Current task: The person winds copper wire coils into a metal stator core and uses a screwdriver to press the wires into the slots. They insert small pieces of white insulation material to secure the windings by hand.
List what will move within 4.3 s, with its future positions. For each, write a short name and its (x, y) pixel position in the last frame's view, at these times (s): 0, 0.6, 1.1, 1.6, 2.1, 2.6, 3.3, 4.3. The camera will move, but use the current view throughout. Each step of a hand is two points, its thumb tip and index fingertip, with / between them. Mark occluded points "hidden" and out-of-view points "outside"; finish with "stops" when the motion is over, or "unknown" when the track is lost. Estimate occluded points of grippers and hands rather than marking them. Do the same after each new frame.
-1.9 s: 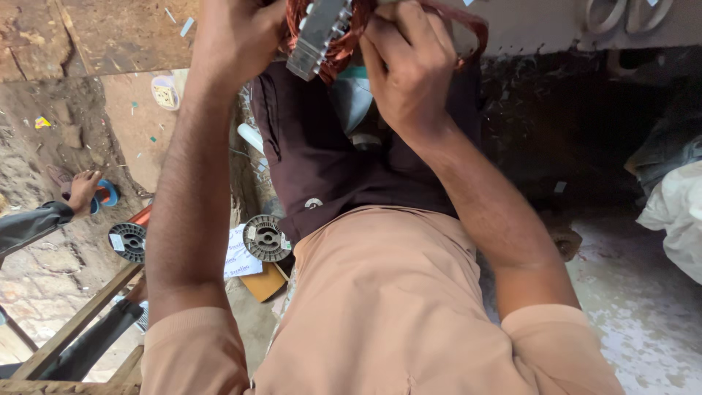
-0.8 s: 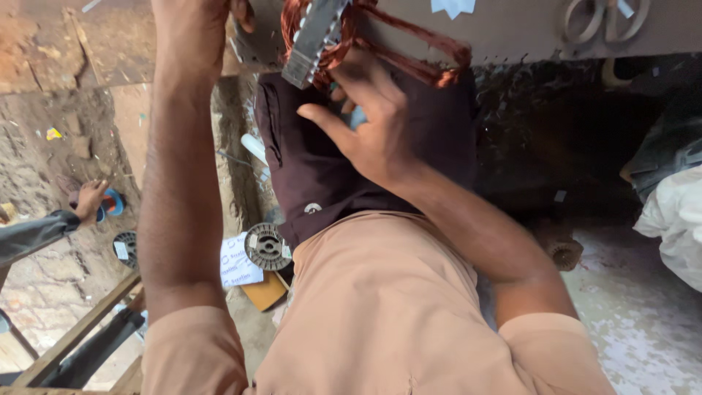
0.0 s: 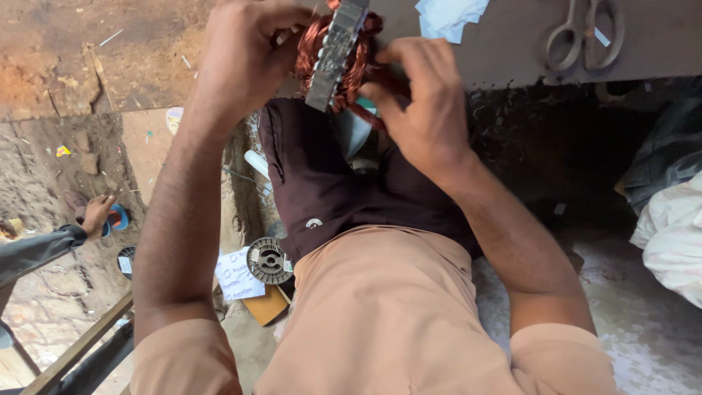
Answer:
left hand: (304, 30)/(317, 15) (305, 57)/(312, 50) (306, 56)/(319, 48) (312, 57)/(319, 29) (327, 42)/(338, 25) (326, 41)/(330, 23) (381, 153)/(378, 124) (217, 33)/(227, 34)
right hand: (359, 83)/(386, 60) (365, 85)/(370, 66) (365, 73)/(367, 63) (362, 75)/(365, 65) (373, 105)/(359, 82) (438, 118)/(440, 112) (446, 129)/(457, 119) (369, 92)/(376, 84)

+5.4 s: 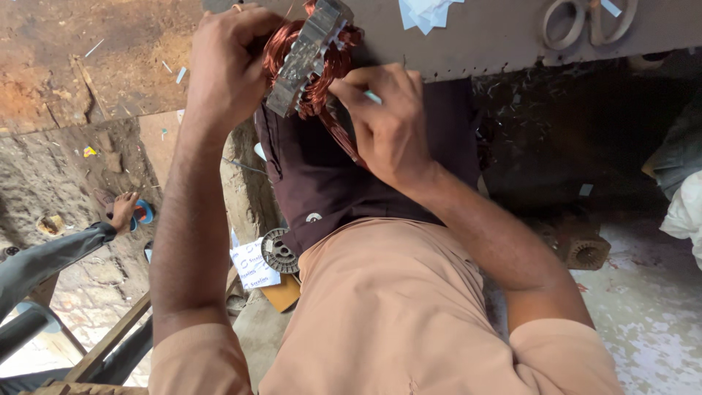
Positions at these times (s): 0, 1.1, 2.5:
metal stator core with copper coils: (307, 58) (275, 41) (273, 61)
left hand: (288, 35)/(290, 28) outside (254, 37)/(258, 37)
right hand: (346, 99)/(333, 85) (443, 143)/(428, 139) (472, 96)/(479, 85)

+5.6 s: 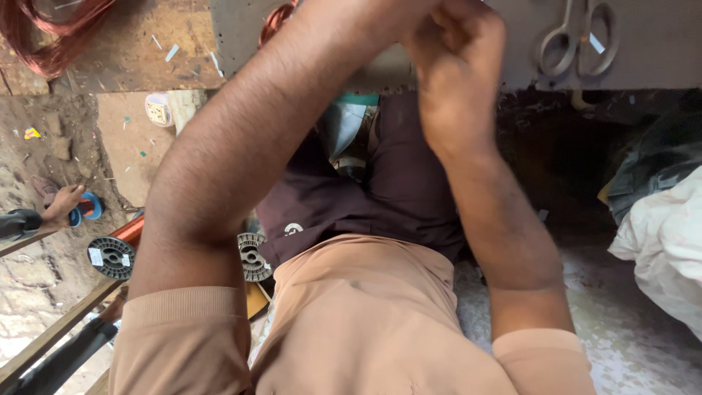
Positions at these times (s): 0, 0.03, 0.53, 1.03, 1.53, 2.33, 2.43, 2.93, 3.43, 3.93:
metal stator core with copper coils: (281, 22) (281, 22) (281, 22) (281, 22) (302, 46) (301, 36) (315, 51) (305, 56) (306, 60) (303, 62)
right hand: (414, 37)/(412, 28) (407, 32)/(411, 25) (424, 17)/outside (353, 90)/(354, 81) (358, 71)/(354, 58) (356, 80)/(358, 73) (351, 80)/(353, 73) (335, 72)/(335, 71) (339, 70)/(342, 62) (335, 71)/(352, 65)

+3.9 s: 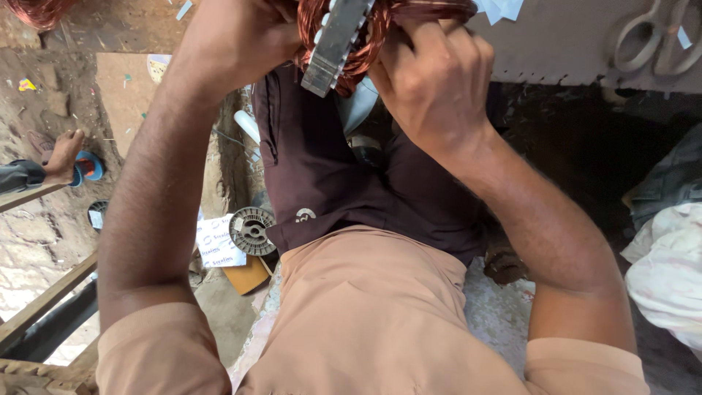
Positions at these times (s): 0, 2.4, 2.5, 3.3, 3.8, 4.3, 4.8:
metal stator core with copper coils: (337, 37) (328, 39) (329, 43) (348, 36) (349, 14) (350, 14) (347, 9)
left hand: (317, 29)/(318, 27) (310, 17)/(307, 12) (306, 21)/(308, 16) (306, 6)/outside outside (299, 16)/outside (310, 12)/outside
right hand: (374, 53)/(395, 48) (404, 24)/(408, 36) (396, 9)/(409, 35) (350, 92)/(361, 47) (430, 42)/(438, 17) (428, 48)/(451, 24) (431, 57)/(433, 41)

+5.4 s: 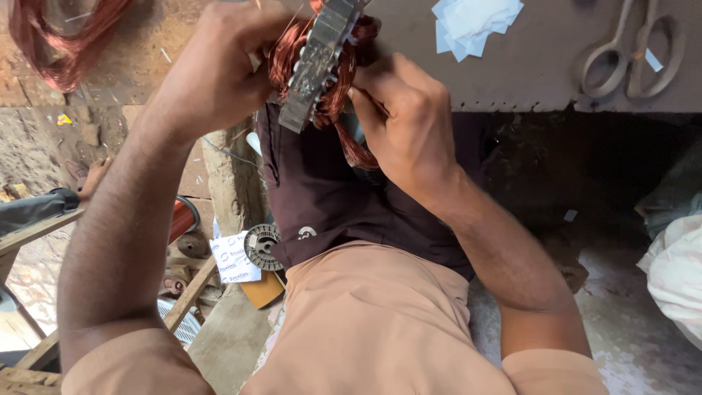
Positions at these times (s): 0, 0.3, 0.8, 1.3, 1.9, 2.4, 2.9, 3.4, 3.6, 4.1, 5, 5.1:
metal stator core with copper coils: (318, 64) (317, 64) (319, 61) (315, 60) (318, 68) (320, 70) (323, 59) (289, 71) (291, 68) (288, 74) (303, 80) (300, 80)
left hand: (292, 61)/(308, 37) (305, 68)/(316, 47) (299, 51)/(306, 36) (297, 46)/(300, 29) (297, 50)/(290, 26) (269, 39)/(281, 35) (301, 51)/(306, 45) (293, 39)/(271, 21) (300, 44)/(295, 29) (313, 39)/(316, 21) (330, 61)/(326, 33) (328, 62)/(324, 23)
right hand: (354, 89)/(353, 73) (357, 85)/(355, 71) (355, 82)/(359, 68) (351, 80)/(358, 66) (366, 90)/(365, 82) (403, 112)/(382, 84) (423, 78)/(418, 56) (392, 130)/(387, 97) (402, 120)/(398, 93) (446, 112)/(433, 96) (361, 142)/(352, 138) (354, 129)/(348, 123)

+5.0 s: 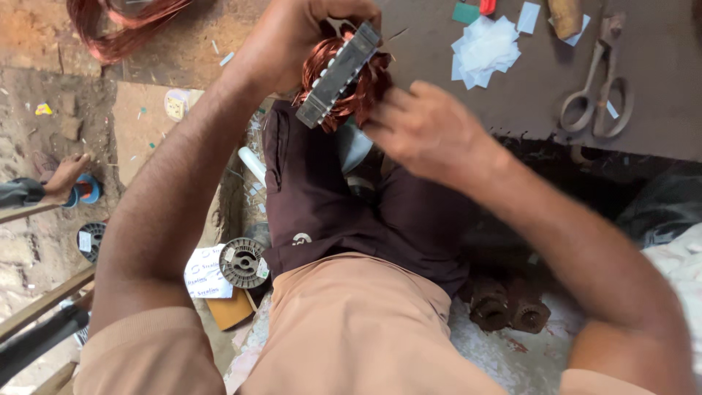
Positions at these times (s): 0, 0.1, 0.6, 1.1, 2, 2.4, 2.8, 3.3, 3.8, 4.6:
metal stator core with copper coils: (340, 75) (338, 74) (331, 78) (327, 83) (333, 84) (332, 85) (329, 86) stops
left hand: (364, 63)/(366, 38) (364, 62)/(369, 28) (333, 64)/(310, 12) (300, 73)/(301, 49) (321, 85)/(332, 71) (319, 84)/(331, 65) (329, 79)/(330, 70) (329, 83)/(333, 69) (314, 77)/(320, 64) (315, 80)/(311, 69)
right hand: (383, 134)/(375, 131) (377, 123)/(373, 117) (368, 103)/(363, 97) (372, 102)/(369, 97) (373, 87)/(376, 80) (367, 88)/(379, 93) (361, 89)/(370, 76) (359, 89)/(364, 74) (358, 89)/(361, 74) (367, 92)/(371, 77)

